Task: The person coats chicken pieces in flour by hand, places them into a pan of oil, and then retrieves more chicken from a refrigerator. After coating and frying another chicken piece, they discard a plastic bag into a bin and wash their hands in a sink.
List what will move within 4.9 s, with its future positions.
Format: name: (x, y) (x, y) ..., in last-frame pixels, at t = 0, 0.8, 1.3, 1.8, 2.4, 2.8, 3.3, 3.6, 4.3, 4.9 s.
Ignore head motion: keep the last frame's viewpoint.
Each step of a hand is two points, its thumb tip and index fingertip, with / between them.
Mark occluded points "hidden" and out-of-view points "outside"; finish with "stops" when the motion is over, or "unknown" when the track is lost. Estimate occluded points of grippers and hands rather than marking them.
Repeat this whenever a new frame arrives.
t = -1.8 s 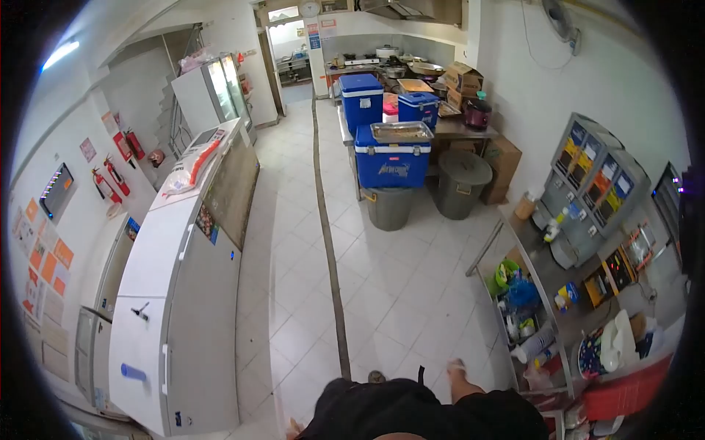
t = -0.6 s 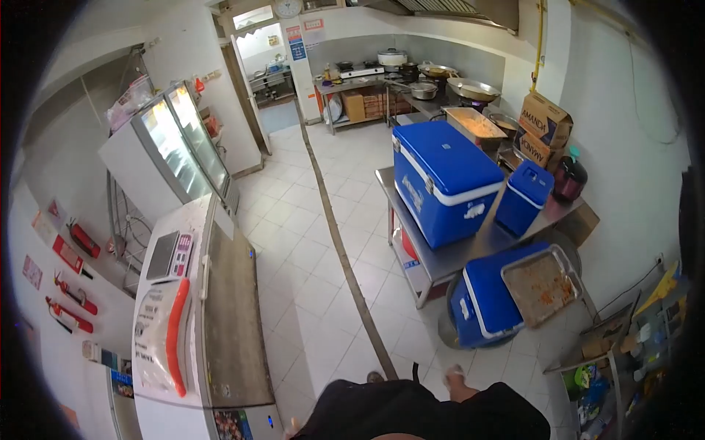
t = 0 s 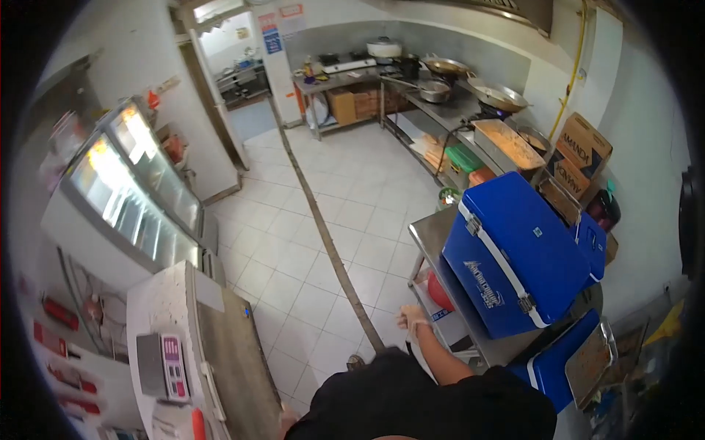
soiled clear plastic glove: hidden hidden hidden hidden hidden hidden (438, 192) (435, 192) (426, 202) (445, 208)
left hand: (281, 393)/(293, 396) (380, 145)/(381, 145) (421, 133)/(422, 136) (447, 176)/(446, 176) (450, 198)/(449, 200) (447, 194)/(447, 194) (448, 192)/(447, 196) (445, 187)/(445, 193) (432, 191)/(431, 195) (443, 206)/(447, 208)
right hand: (402, 305)/(399, 308) (416, 153)/(415, 157) (438, 152)/(438, 155) (451, 186)/(450, 188) (450, 192)/(451, 194) (440, 210)/(441, 212) (441, 189)/(442, 190) (441, 194)/(441, 195) (436, 205)/(434, 206) (450, 206)/(448, 211)

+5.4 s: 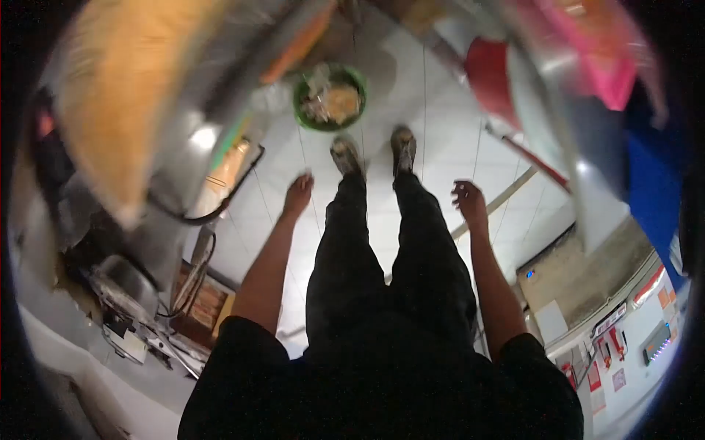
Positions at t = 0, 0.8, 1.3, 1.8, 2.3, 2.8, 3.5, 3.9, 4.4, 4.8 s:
metal tray of orange breading: (127, 93) (127, 93) outside (310, 108) (425, 223) (377, 136) hidden hidden hidden hidden
metal tray of white flour: hidden hidden hidden hidden hidden hidden hidden (473, 16) (457, 84) (458, 172)
left hand: (313, 181)/(309, 171) (98, 258)/(99, 233) (68, 167)/(90, 159) (92, 255)/(107, 234) (274, 180)/(280, 176) (282, 67)/(272, 72) (319, 237)/(307, 220) (328, 244)/(323, 224) (356, 97)/(354, 86) (412, 174)/(404, 149)

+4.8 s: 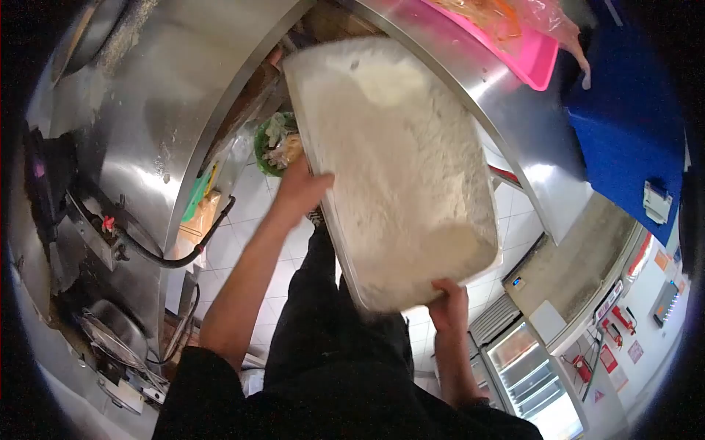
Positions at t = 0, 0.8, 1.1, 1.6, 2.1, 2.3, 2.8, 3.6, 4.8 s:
metal tray of white flour: (394, 176) (397, 309) (378, 326) (281, 174) (275, 135) (261, 140) stops
left hand: (329, 177)/(324, 158) (336, 375)/(316, 348) (355, 361)/(349, 346) (288, 283)/(281, 267) (254, 326)/(250, 306) (258, 326)/(230, 316) (219, 360)/(262, 286) (412, 423)/(428, 421) (392, 375)/(396, 370)
right hand: (438, 282)/(438, 266) (478, 397)/(491, 380) (486, 378)/(485, 378) (401, 123)/(376, 105) (363, 45)/(360, 34) (347, 65)/(339, 49) (302, 436)/(242, 407) (373, 338)/(336, 290) (267, 404)/(259, 400)

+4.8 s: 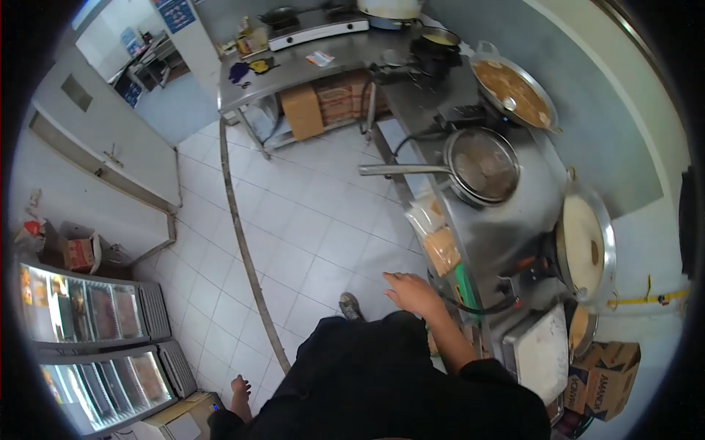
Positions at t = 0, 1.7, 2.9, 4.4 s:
left hand: (240, 371)/(244, 374) (167, 196)/(172, 200) (144, 104)/(145, 108) (156, 40)/(157, 40)
right hand: (389, 288)/(390, 273) (206, 88)/(207, 91) (195, 77)/(198, 78) (170, 34)/(170, 35)

